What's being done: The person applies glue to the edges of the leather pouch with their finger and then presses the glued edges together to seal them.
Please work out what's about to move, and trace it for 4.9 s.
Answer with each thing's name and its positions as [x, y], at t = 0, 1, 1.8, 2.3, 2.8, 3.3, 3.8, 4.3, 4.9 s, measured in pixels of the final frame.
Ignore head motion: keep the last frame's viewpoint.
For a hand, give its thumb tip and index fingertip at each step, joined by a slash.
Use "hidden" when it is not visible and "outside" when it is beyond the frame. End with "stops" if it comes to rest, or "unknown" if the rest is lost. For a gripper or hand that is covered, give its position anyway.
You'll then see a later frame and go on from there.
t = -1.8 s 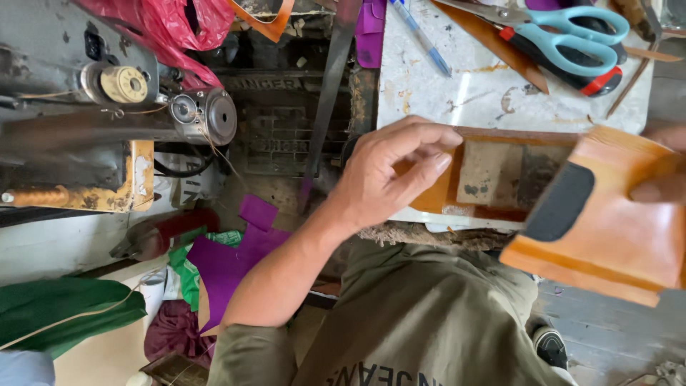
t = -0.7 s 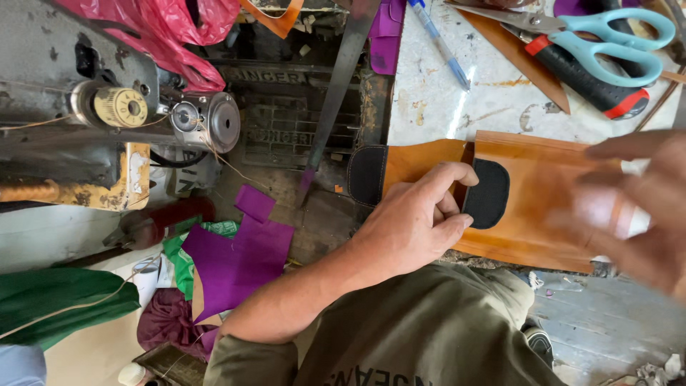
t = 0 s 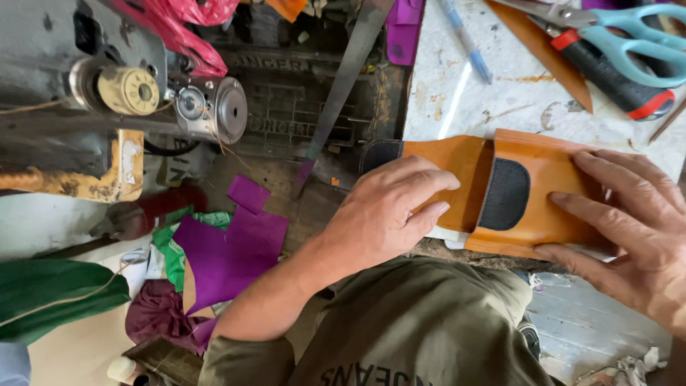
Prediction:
tan leather pouch panel with black velcro patch: [544, 197] [546, 195] [542, 189] [540, 188] [546, 182] [540, 177] [541, 188] stops
left hand: [441, 210]/[454, 189] [433, 220]/[422, 229] [433, 206]/[436, 209] [443, 166]/[449, 169] [481, 191]/[490, 187] [481, 196]/[495, 182] [448, 178]/[452, 178] [448, 202]/[440, 209] [498, 210]/[465, 224]
right hand: [542, 256]/[559, 200] [552, 250]/[571, 193] [541, 244]/[559, 190] [512, 245]/[555, 190] [543, 255]/[583, 180] [519, 248]/[555, 166] [513, 243]/[545, 175] [515, 253]/[545, 173] [511, 247]/[542, 172]

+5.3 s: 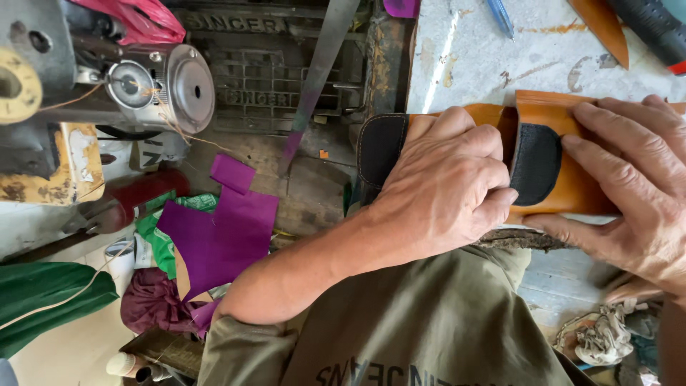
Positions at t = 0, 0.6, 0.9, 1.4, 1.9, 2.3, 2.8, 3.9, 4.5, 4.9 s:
tan leather pouch panel with black velcro patch: [568, 166] [569, 165] [568, 166] [567, 164] [565, 163] [566, 164] [568, 167] [569, 159] [567, 153] [589, 124]
left hand: [516, 197]/[480, 207] [516, 199]/[487, 205] [517, 199]/[491, 207] [514, 199]/[487, 205] [511, 195]/[482, 204] [512, 196]/[483, 205] [514, 209]/[482, 203] [483, 252]/[471, 232] [456, 205]/[455, 203] [458, 209]/[459, 210]
right hand: [527, 233]/[572, 146] [530, 229]/[567, 141] [533, 231]/[567, 141] [530, 229]/[565, 141] [525, 225]/[565, 138] [524, 228]/[567, 141] [520, 223]/[564, 139] [528, 224]/[567, 138] [555, 225]/[585, 131] [481, 211]/[480, 200]

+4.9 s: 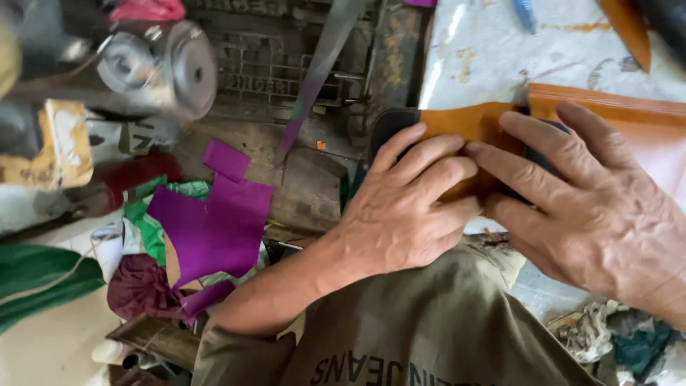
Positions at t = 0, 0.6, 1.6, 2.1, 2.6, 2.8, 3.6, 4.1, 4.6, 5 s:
tan leather pouch panel with black velcro patch: [611, 129] [603, 136] [582, 161] [585, 173] [599, 164] [602, 164] [600, 157] [598, 155] [599, 157] [604, 156]
left hand: [467, 210]/[469, 212] [469, 214]/[464, 220] [515, 220]/[469, 224] [524, 213]/[468, 217] [518, 210]/[473, 214] [519, 209]/[472, 215] [516, 208]/[473, 210] [515, 209]/[472, 212] stops
right hand: [490, 213]/[490, 202] [519, 235]/[498, 232] [534, 235]/[571, 183] [532, 237]/[568, 190] [496, 236]/[515, 236] [507, 238]/[522, 235] [508, 226]/[516, 233] [509, 227]/[514, 233] [508, 226]/[512, 233] [505, 227]/[508, 231]

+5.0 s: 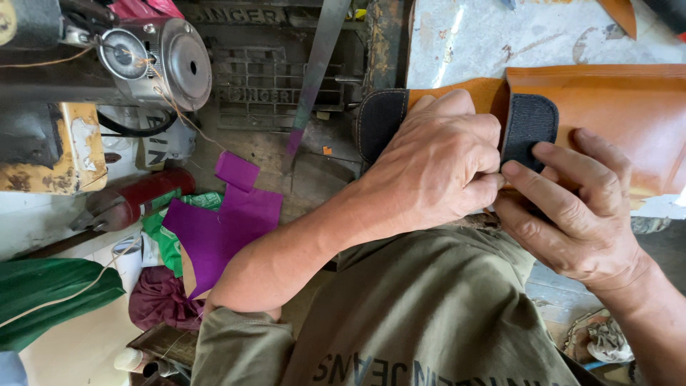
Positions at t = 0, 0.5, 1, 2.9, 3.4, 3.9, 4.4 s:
tan leather pouch panel with black velcro patch: [587, 120] [593, 118] [588, 121] [622, 196] [608, 175] [595, 222] [585, 260]
left hand: [500, 183]/[463, 190] [501, 186]/[462, 195] [451, 207]/[480, 205] [509, 170]/[514, 152] [537, 169]/[518, 155] [457, 149]/[482, 150] [476, 181]/[495, 183]
right hand: [499, 202]/[502, 206] [498, 200]/[501, 204] [499, 196]/[500, 204] [664, 165]/[648, 155] [638, 157]/[611, 131] unknown

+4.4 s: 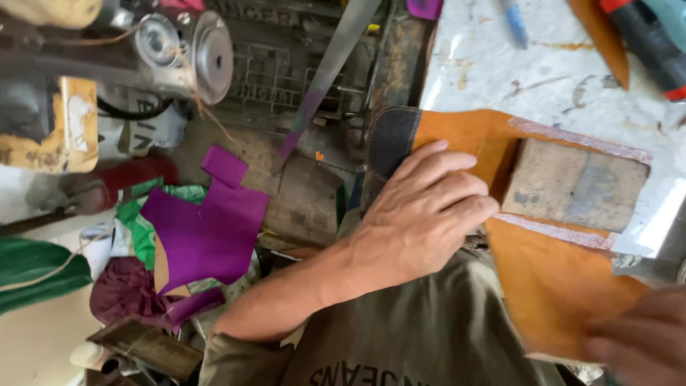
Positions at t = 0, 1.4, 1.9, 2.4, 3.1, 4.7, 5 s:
tan leather pouch panel with black velcro patch: [557, 292] [574, 322] [563, 313] [544, 296] [524, 281] [528, 274] [523, 279]
left hand: [470, 210]/[488, 214] [476, 198]/[482, 200] [485, 193]/[488, 197] [475, 194]/[474, 198] [476, 199]/[478, 201] stops
right hand: [606, 349]/[599, 333] [656, 280]/[635, 297] unknown

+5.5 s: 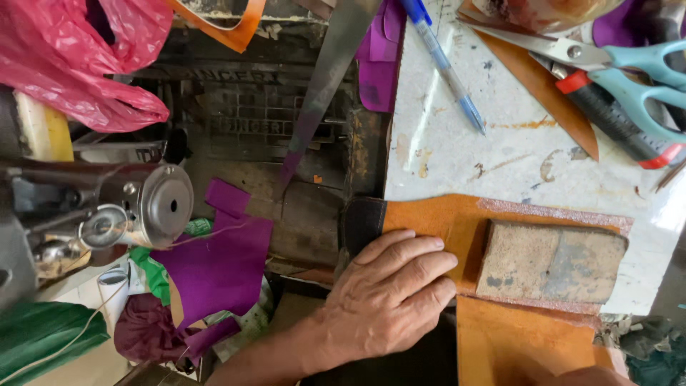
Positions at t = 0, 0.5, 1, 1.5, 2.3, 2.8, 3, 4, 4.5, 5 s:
tan leather pouch panel with black velcro patch: [525, 351] [539, 346] [563, 257] [559, 262] [551, 263] [554, 265] [552, 265] [583, 293] [546, 263] [546, 264]

